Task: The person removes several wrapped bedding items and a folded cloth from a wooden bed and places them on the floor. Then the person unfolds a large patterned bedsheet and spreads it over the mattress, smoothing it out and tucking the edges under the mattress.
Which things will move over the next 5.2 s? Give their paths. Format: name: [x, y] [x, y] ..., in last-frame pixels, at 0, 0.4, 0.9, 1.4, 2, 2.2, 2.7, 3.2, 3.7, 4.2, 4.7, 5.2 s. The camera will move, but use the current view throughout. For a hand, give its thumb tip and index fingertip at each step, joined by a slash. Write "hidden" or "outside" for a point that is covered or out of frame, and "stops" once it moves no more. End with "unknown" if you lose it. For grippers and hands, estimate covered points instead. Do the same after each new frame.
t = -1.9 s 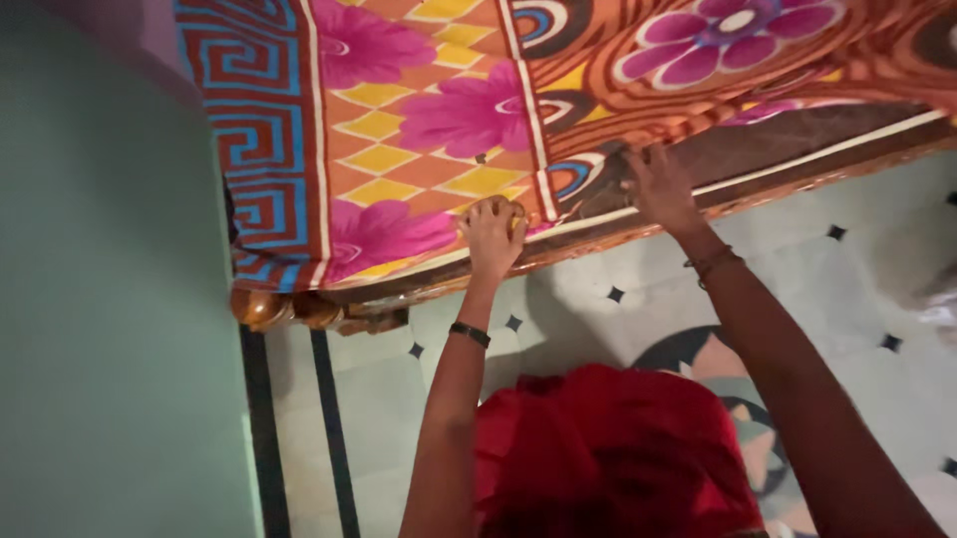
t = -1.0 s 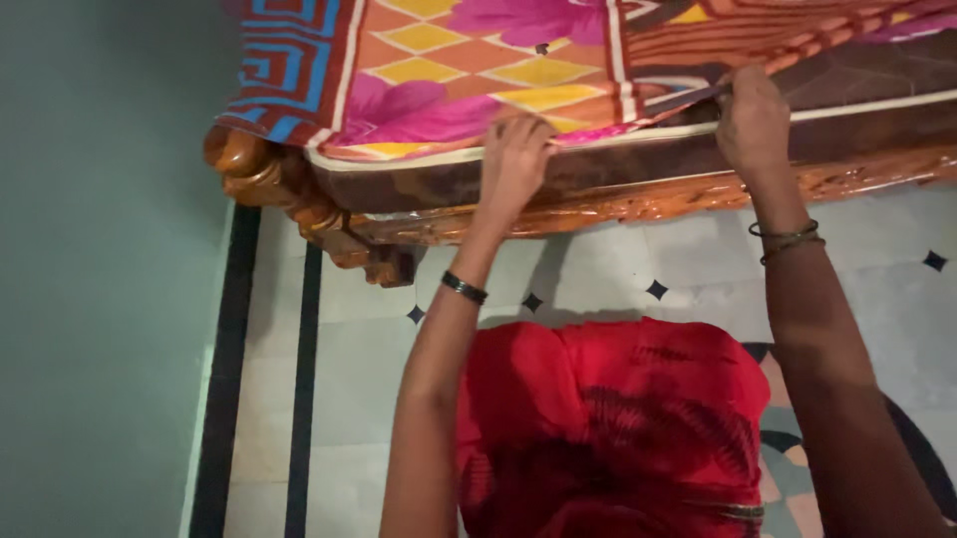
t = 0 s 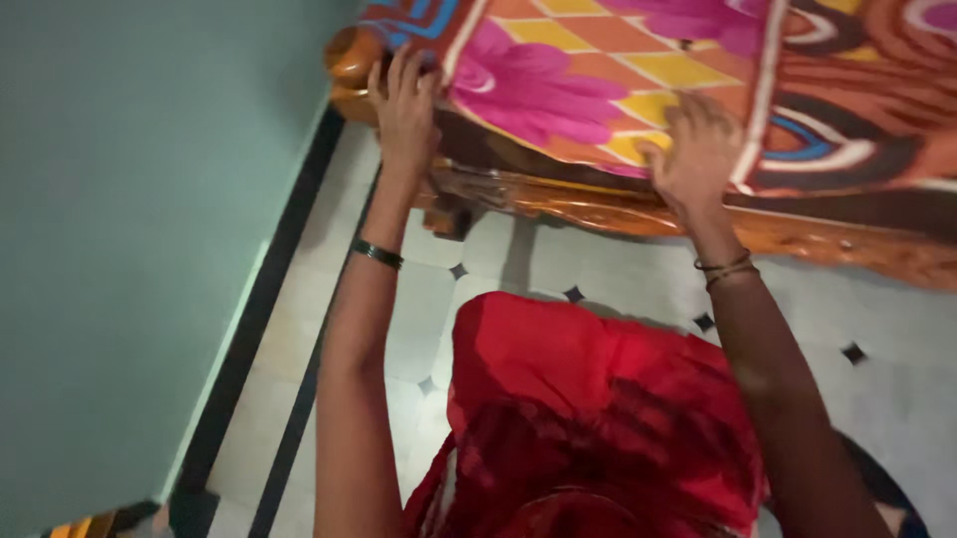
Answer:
patterned floral bedsheet: [688, 82] [663, 74] [663, 84] [703, 68] [708, 54] [713, 50] [724, 50] [727, 50] [718, 55] [761, 58] [766, 52] [795, 56]
left hand: [424, 107]/[433, 75] [389, 70]/[394, 48] [417, 95]/[389, 93] [670, 98]/[652, 64] [666, 93]/[653, 65] [667, 90]/[653, 65] [670, 89]/[659, 64] [664, 89]/[653, 64] [667, 91]/[655, 63] [660, 98]/[645, 62] [714, 109]/[673, 84] outside
right hand: [644, 141]/[673, 112] [648, 139]/[671, 112] [651, 142]/[675, 113] [726, 153]/[730, 134] outside outside outside outside outside outside [952, 163]/outside outside

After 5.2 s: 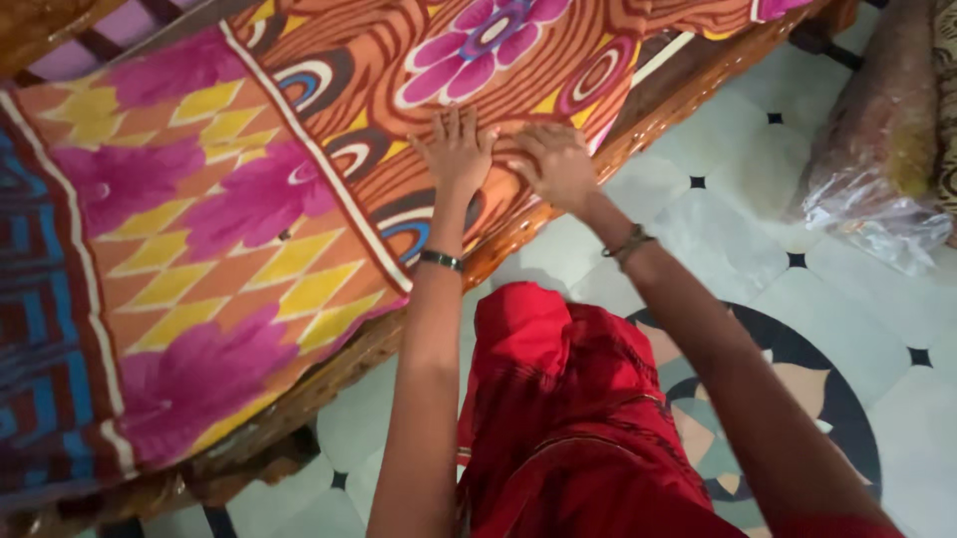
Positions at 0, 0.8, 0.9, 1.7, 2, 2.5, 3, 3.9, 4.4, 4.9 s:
patterned floral bedsheet: [359, 187] [380, 169] [381, 170] [399, 164] [411, 145] [462, 92] [405, 159] [346, 203] [297, 259] [269, 261]
left hand: [494, 131]/[470, 108] [492, 126]/[467, 102] [493, 125]/[467, 103] [487, 128]/[463, 106] [517, 96]/[492, 86] [586, 85]/[570, 48] [548, 108]/[535, 82] [147, 353]/[94, 369] [61, 480]/[35, 508] outside
right hand: [515, 158]/[521, 137] [662, 38]/[659, 21] [684, 33]/[687, 14] [679, 97]/[686, 95] [742, 49]/[734, 48] [814, 22]/[826, 27] [586, 67]/[605, 38] [429, 148]/[437, 119] [244, 336]/[227, 318] [242, 340]/[225, 325]

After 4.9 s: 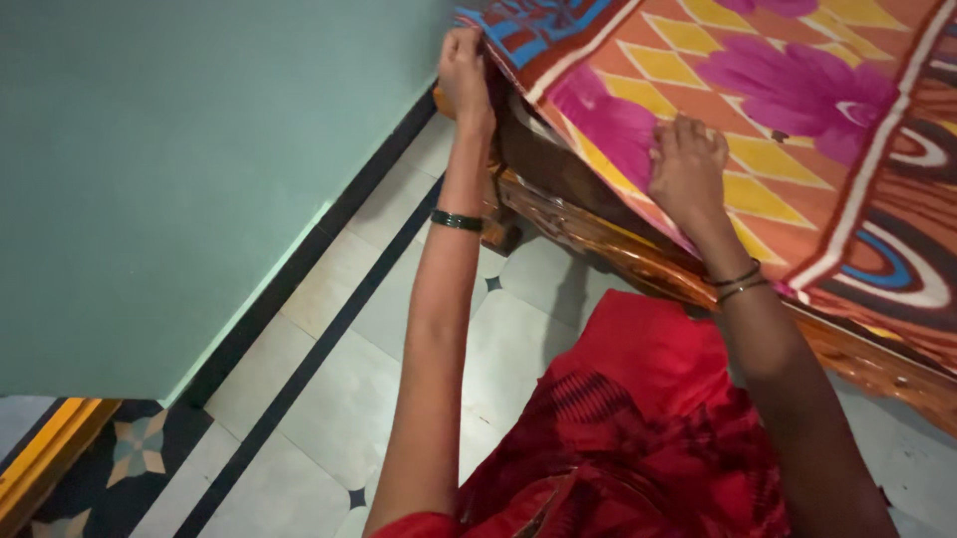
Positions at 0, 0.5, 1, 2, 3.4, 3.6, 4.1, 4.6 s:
patterned floral bedsheet: [763, 134] [759, 131] [800, 144] [859, 82] [755, 89] [762, 68] [775, 61] [776, 52]
left hand: [471, 31]/[479, 40] [464, 72]/[432, 59] [630, 110]/[607, 83] [758, 40]/[732, 7] outside outside outside outside
right hand: [656, 154]/[660, 131] [653, 149]/[659, 128] [662, 166]/[657, 136] [768, 112]/[776, 77] outside outside outside outside

